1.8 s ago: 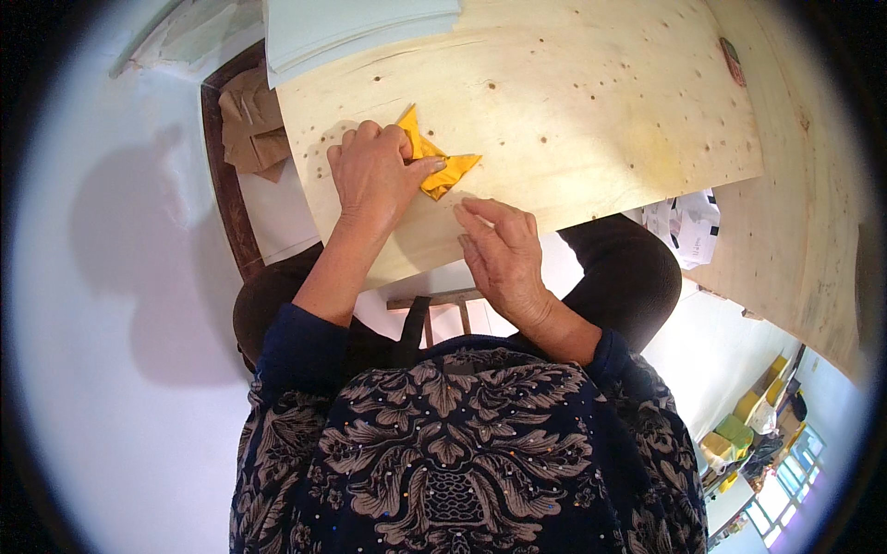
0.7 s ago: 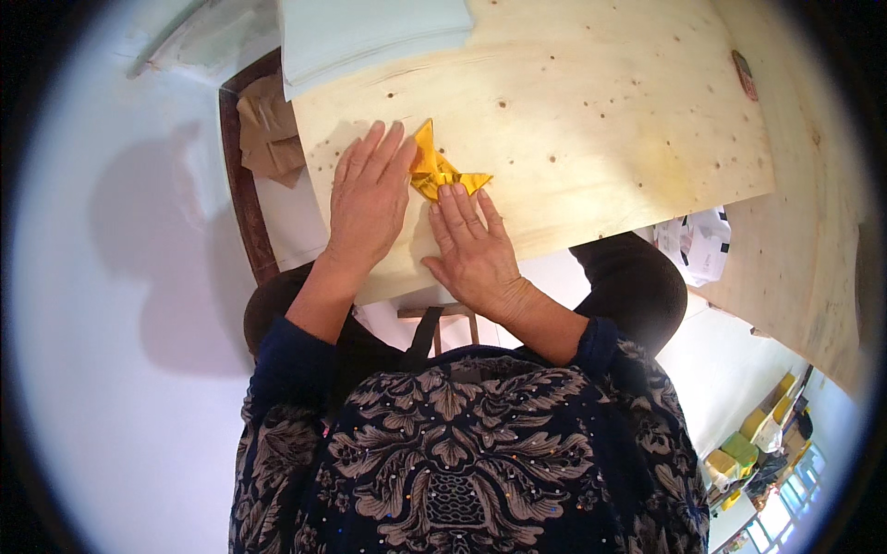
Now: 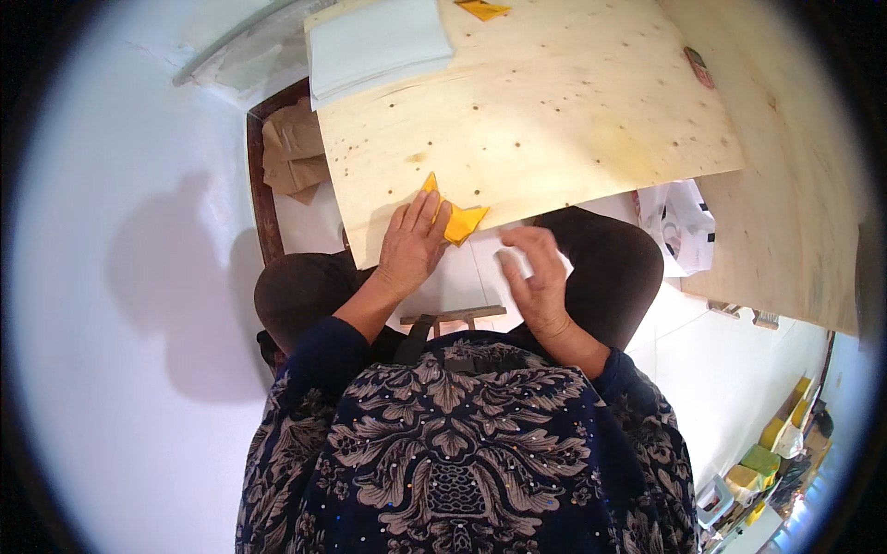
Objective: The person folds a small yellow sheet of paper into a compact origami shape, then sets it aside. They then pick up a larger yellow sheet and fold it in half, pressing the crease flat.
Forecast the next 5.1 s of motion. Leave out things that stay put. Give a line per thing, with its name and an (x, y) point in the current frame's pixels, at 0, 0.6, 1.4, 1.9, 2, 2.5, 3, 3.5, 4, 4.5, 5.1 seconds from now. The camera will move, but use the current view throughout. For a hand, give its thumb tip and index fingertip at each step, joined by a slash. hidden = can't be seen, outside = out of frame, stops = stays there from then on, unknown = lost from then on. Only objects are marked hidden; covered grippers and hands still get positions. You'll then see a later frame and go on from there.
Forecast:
folded gold paper ingot: (455, 219) (500, 211) (525, 308) (523, 294) (522, 290) (521, 295) (519, 284) (518, 280) (528, 279) (528, 292) (537, 316)
left hand: (442, 242)/(447, 206) (454, 222)/(484, 184) (453, 265)/(471, 247) (471, 270)/(472, 257) (475, 262)/(472, 252) (464, 258)/(452, 253) (469, 241)/(451, 233) (491, 277)/(481, 257) (518, 295)/(503, 265) (501, 301)/(487, 272) (519, 320)/(511, 291)
right hand: (501, 256)/(505, 233) (586, 255)/(575, 210) (621, 291)/(589, 291) (566, 299)/(556, 270) (530, 314)/(528, 271) (527, 311)/(526, 268) (520, 313)/(522, 260) (520, 318)/(526, 266) (530, 308)/(537, 267) (624, 285)/(615, 261) (644, 288)/(615, 273)

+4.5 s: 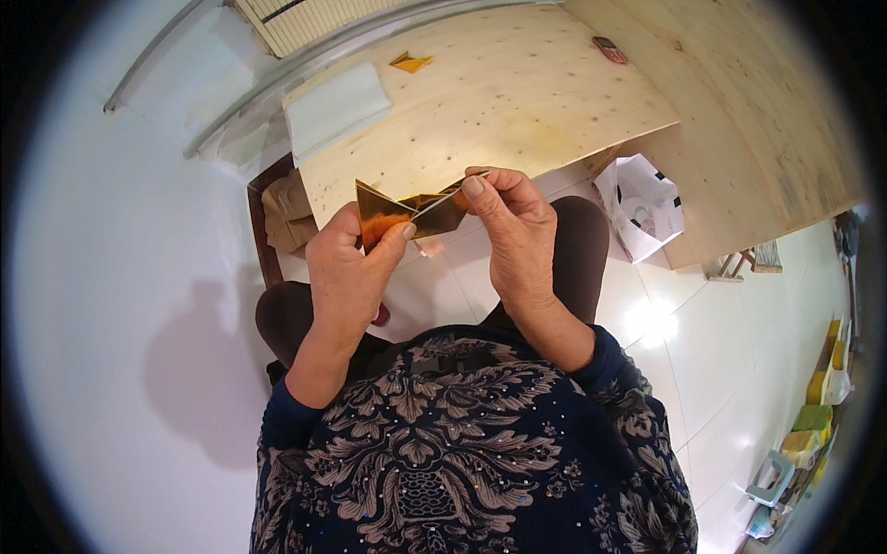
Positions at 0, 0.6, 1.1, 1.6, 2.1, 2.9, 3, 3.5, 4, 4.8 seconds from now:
folded gold paper ingot: (414, 213) (425, 229) (433, 205) (420, 197) (410, 142) (414, 61) (414, 63) (418, 63) (406, 59) (407, 50)
left hand: (402, 229)/(392, 215) (415, 237)/(412, 225) (400, 200)/(401, 206) (375, 175)/(377, 191) (381, 149)/(388, 159) (402, 64)/(397, 67) (401, 67)/(398, 69) (419, 78)/(408, 57) (415, 71)/(395, 67) (413, 58)/(395, 49)
right hand: (475, 181)/(471, 174) (494, 179)/(476, 183) (448, 221)/(441, 222) (435, 209)/(433, 212) (433, 140)/(436, 153) (468, 128)/(466, 130) (471, 128)/(468, 129) (474, 136)/(470, 137) (468, 144)/(464, 145) (467, 146)/(461, 150)

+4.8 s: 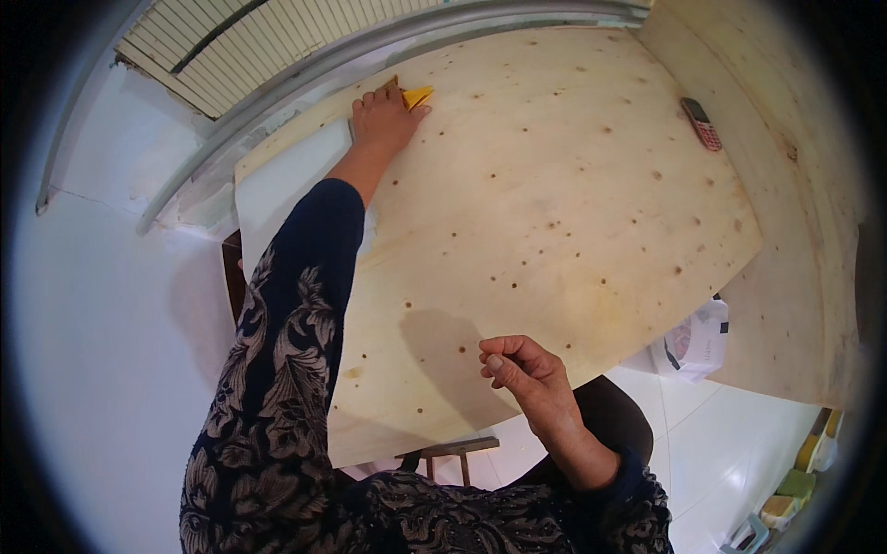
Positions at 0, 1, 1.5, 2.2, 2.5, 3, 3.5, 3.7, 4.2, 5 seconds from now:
folded gold paper ingot: (409, 96) (389, 106) stops
gold foil sheet with white back: (294, 184) (294, 184) (294, 184) (294, 184) (294, 184) (303, 191) (298, 191) (300, 188) (296, 187) (371, 305)
left hand: (420, 106)/(392, 88) (261, 477)/(251, 473) (272, 277)/(267, 271) (310, 243)/(309, 218) (311, 242)/(311, 214) (313, 240)/(313, 215) (311, 241)/(309, 231) (294, 225)/(289, 220) (287, 218)/(283, 222) (423, 352)/(424, 346)
right hand: (492, 360)/(482, 349) (429, 353)/(428, 334) (455, 311)/(450, 300) stops

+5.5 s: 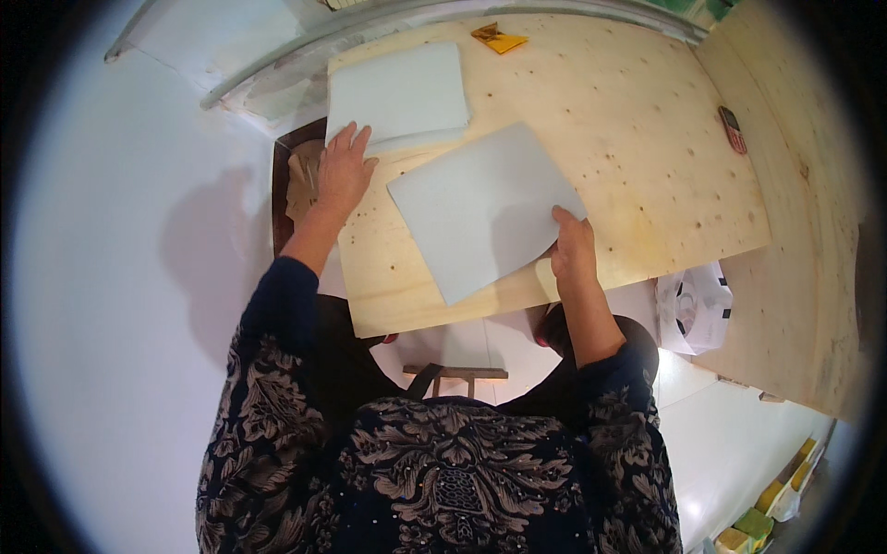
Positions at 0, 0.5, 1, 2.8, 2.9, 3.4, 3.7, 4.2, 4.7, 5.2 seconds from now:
gold foil sheet with white back: (485, 209) (489, 209) (489, 208) (442, 256) (441, 258) (455, 255) (445, 257) (434, 283) (425, 256) (429, 264)
left hand: (373, 158)/(370, 130) (383, 142)/(391, 117) (392, 146)/(397, 123) (405, 299)/(414, 286) (405, 301)/(414, 289) (459, 255)/(467, 216) (484, 269)/(483, 259) (461, 277)/(461, 268) (457, 213)/(456, 208) (463, 220)/(458, 217)
right hand: (555, 207)/(554, 200) (558, 210)/(562, 204) (559, 211)/(563, 204) (517, 320)/(521, 278) (515, 313)/(511, 281) (510, 264)/(517, 253) (564, 239)/(558, 239) (511, 237)/(512, 244) (478, 213)/(472, 205) (480, 225)/(473, 218)

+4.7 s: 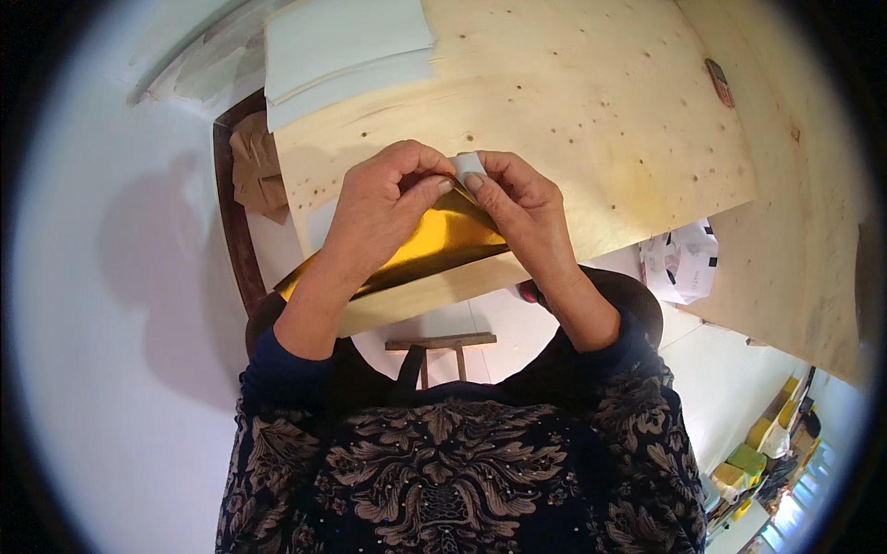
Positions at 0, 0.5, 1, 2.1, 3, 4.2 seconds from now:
gold foil sheet with white back: (410, 238) (418, 248) (420, 248) (431, 268) (575, 423) (577, 434)
left hand: (444, 179)/(442, 172) (454, 187)/(446, 183) (457, 192)/(448, 186) (468, 200)/(458, 188) (534, 400)/(533, 390) (538, 452)/(536, 443)
right hand: (472, 177)/(461, 167) (475, 191)/(463, 182) (471, 201)/(460, 186) (486, 210)/(478, 197) (657, 429)/(652, 420) (666, 428)/(661, 415)

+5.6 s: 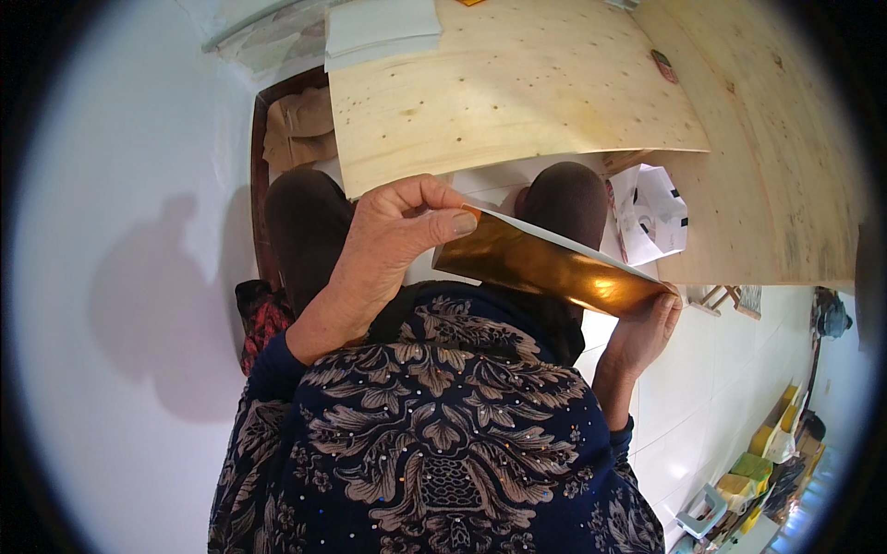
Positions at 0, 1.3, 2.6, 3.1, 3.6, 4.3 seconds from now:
gold foil sheet with white back: (545, 263) (415, 131) (411, 134) (414, 135) (418, 129) (419, 129)
left hand: (467, 223)/(465, 211) (343, 119)/(346, 126) (344, 127)/(340, 131) (352, 128)/(337, 127) (357, 122)/(355, 121) (388, 137)/(353, 119)
right hand: (672, 298)/(664, 284) (489, 99)/(491, 106) (472, 112)/(491, 100) (475, 113)/(484, 110) (477, 108)/(481, 108) (455, 133)/(475, 106)

